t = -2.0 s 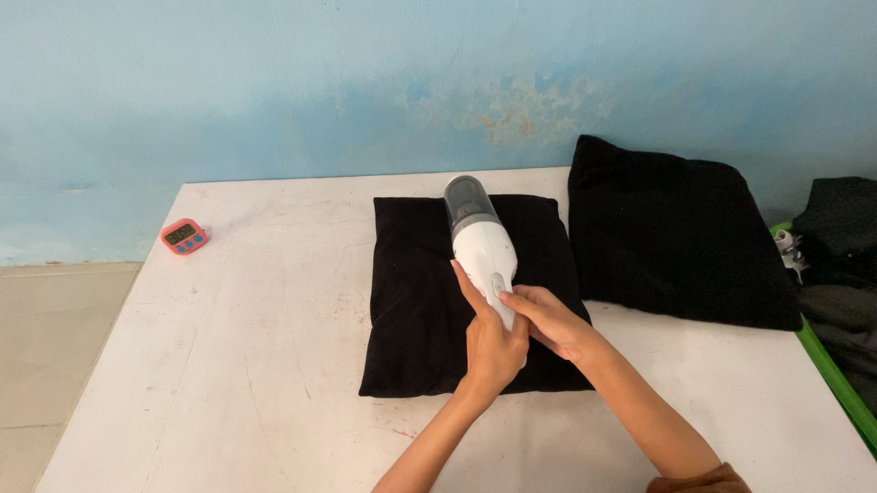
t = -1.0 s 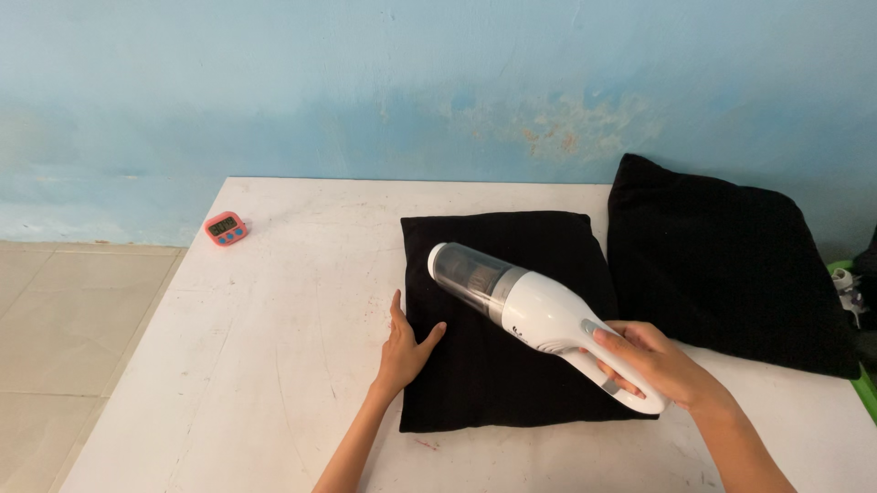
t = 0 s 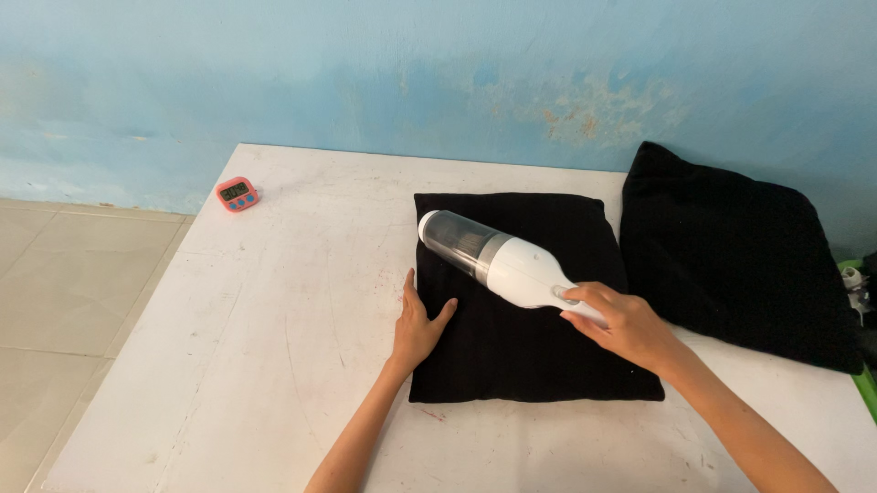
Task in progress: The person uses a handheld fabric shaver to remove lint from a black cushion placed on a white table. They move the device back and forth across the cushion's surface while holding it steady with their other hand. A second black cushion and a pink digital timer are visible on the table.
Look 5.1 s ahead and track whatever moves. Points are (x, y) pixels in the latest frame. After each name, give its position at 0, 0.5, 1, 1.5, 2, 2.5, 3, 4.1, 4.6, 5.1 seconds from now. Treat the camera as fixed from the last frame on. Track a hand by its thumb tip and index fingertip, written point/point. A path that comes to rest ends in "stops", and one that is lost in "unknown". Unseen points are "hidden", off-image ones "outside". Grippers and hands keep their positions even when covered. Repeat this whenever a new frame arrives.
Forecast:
white handheld vacuum-style fabric shaver: (521, 271) (536, 265) (527, 253) (520, 260) (533, 273) (504, 253) (532, 286) (492, 249) (518, 268) (560, 283)
left hand: (456, 301)/(409, 269) (456, 300)/(410, 268) (455, 300)/(412, 265) (455, 303)/(427, 269) (453, 303)/(422, 275) (453, 302)/(411, 274) (455, 302)/(411, 274) (454, 303)/(407, 274) (456, 305)/(415, 273) (456, 306)/(424, 271)
right hand: (564, 318)/(563, 295) (590, 315)/(585, 279) (580, 290)/(574, 254) (572, 304)/(566, 267) (587, 322)/(578, 278) (555, 292)/(546, 253) (589, 331)/(576, 289) (535, 283)/(532, 248) (568, 308)/(566, 275) (622, 333)/(618, 288)

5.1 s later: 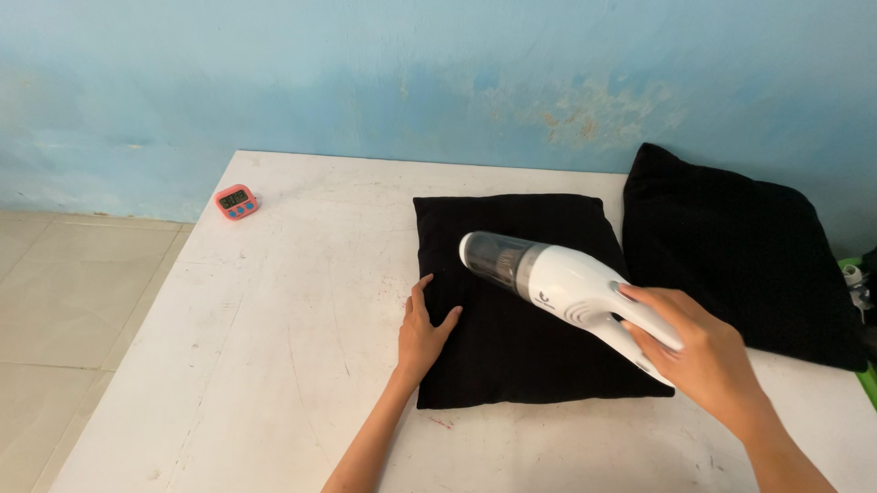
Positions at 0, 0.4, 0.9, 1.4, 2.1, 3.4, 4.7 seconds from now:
white handheld vacuum-style fabric shaver: (566, 283) (508, 237) (590, 282) (540, 231) (548, 232) (648, 298) (594, 225)
left hand: (460, 309)/(427, 274) (460, 307)/(425, 273) (461, 310)/(426, 275) (484, 288)/(458, 258) (492, 296)/(459, 257) (496, 305)/(461, 263) (499, 304)/(462, 262)
right hand: (630, 332)/(625, 288) (554, 273)/(554, 240) (650, 331)/(647, 289) (581, 271)/(580, 236) (588, 272)/(589, 237) (703, 353)/(705, 306) (629, 267)/(634, 231)

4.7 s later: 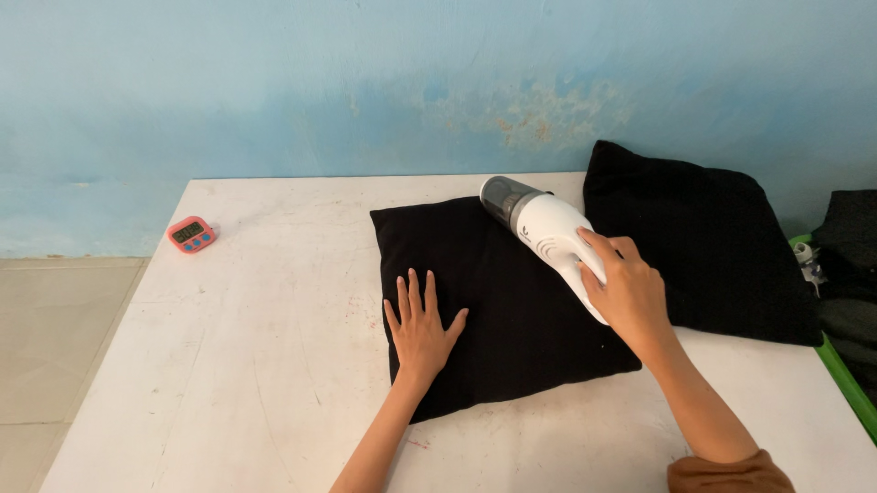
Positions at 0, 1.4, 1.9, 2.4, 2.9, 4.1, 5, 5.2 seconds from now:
white handheld vacuum-style fabric shaver: (547, 227) (591, 245) (619, 271) (577, 244) (607, 300) (501, 231) (463, 254) (487, 301)
left hand: (467, 312)/(427, 275) (466, 309)/(427, 272) (465, 309)/(425, 273) (465, 310)/(426, 273) (464, 311)/(424, 274) (463, 310)/(425, 275) (455, 329)/(430, 295) (453, 333)/(429, 306)
right hand: (583, 264)/(584, 229) (636, 291)/(637, 255) (662, 332)/(664, 291) (617, 287)/(618, 254) (658, 361)/(658, 316) (538, 265)/(538, 232) (504, 291)/(496, 256) (542, 352)/(527, 307)

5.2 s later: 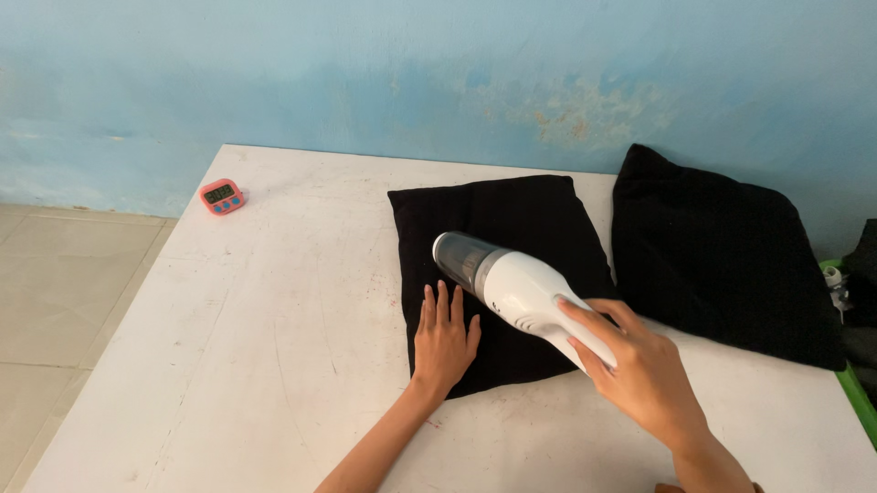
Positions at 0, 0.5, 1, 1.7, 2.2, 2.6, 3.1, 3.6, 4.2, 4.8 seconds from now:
white handheld vacuum-style fabric shaver: (519, 289) (447, 230) (486, 280) (513, 287) (482, 244) (534, 296) (504, 248) (517, 274) (570, 289) (508, 234)
right hand: (572, 345)/(561, 298) (485, 265)/(480, 234) (537, 324)/(526, 284) (570, 334)/(559, 293) (528, 280)/(523, 245) (593, 344)/(581, 306) (553, 281)/(549, 243) (569, 311)/(564, 277) (626, 336)/(621, 294) (551, 267)/(547, 233)

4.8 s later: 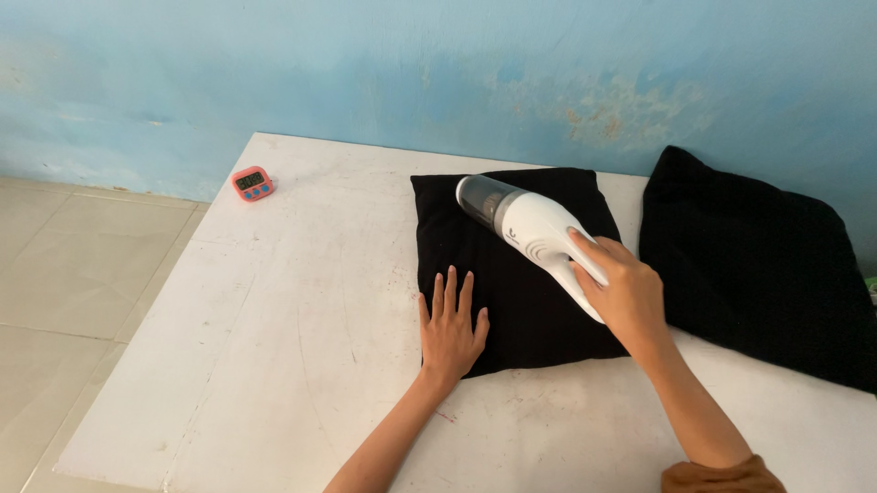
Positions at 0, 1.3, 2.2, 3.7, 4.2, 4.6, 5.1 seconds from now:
white handheld vacuum-style fabric shaver: (533, 229) (611, 287) (628, 255) (664, 262) (616, 215) (666, 266) (646, 231)
right hand: (576, 264)/(573, 229) (667, 336)/(667, 294) (683, 292)/(691, 256) (715, 305)/(728, 268) (648, 259)/(659, 224) (715, 309)/(726, 273) (681, 275)/(694, 242)

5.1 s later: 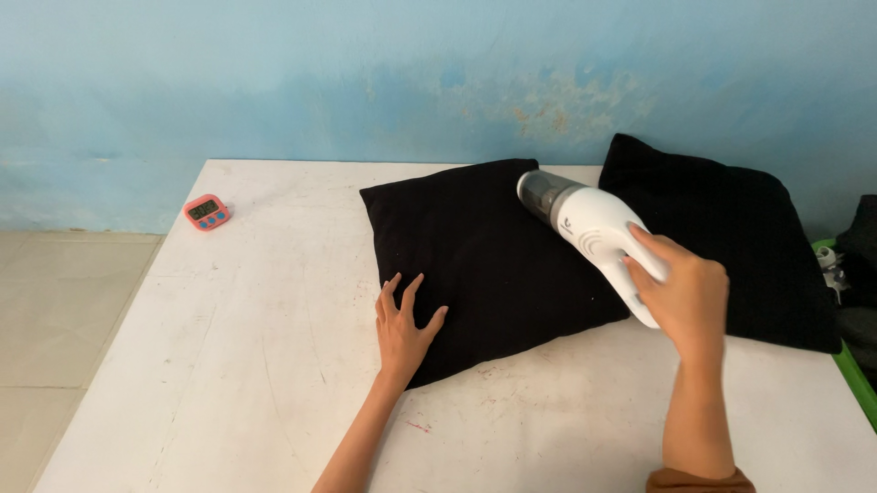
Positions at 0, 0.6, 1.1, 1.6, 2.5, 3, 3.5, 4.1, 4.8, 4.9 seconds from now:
white handheld vacuum-style fabric shaver: (591, 223) (576, 214) (615, 270) (543, 215) (522, 286) (501, 281) (529, 343) (527, 357) (528, 371) (555, 386)
left hand: (445, 311)/(419, 276) (445, 310)/(420, 276) (447, 311)/(420, 277) (446, 310)/(420, 276) (423, 319)/(381, 278) (416, 316)/(387, 283) (394, 265)/(374, 254) (391, 266)/(379, 258) (379, 275)/(371, 267) (379, 289)/(370, 281)
right hand: (627, 262)/(635, 229) (610, 246)/(623, 216) (671, 311)/(679, 271) (580, 247)/(591, 215) (582, 327)/(580, 286) (552, 321)/(547, 283) (599, 405)/(590, 358) (593, 413)/(585, 368) (604, 432)/(591, 381) (631, 441)/(622, 392)

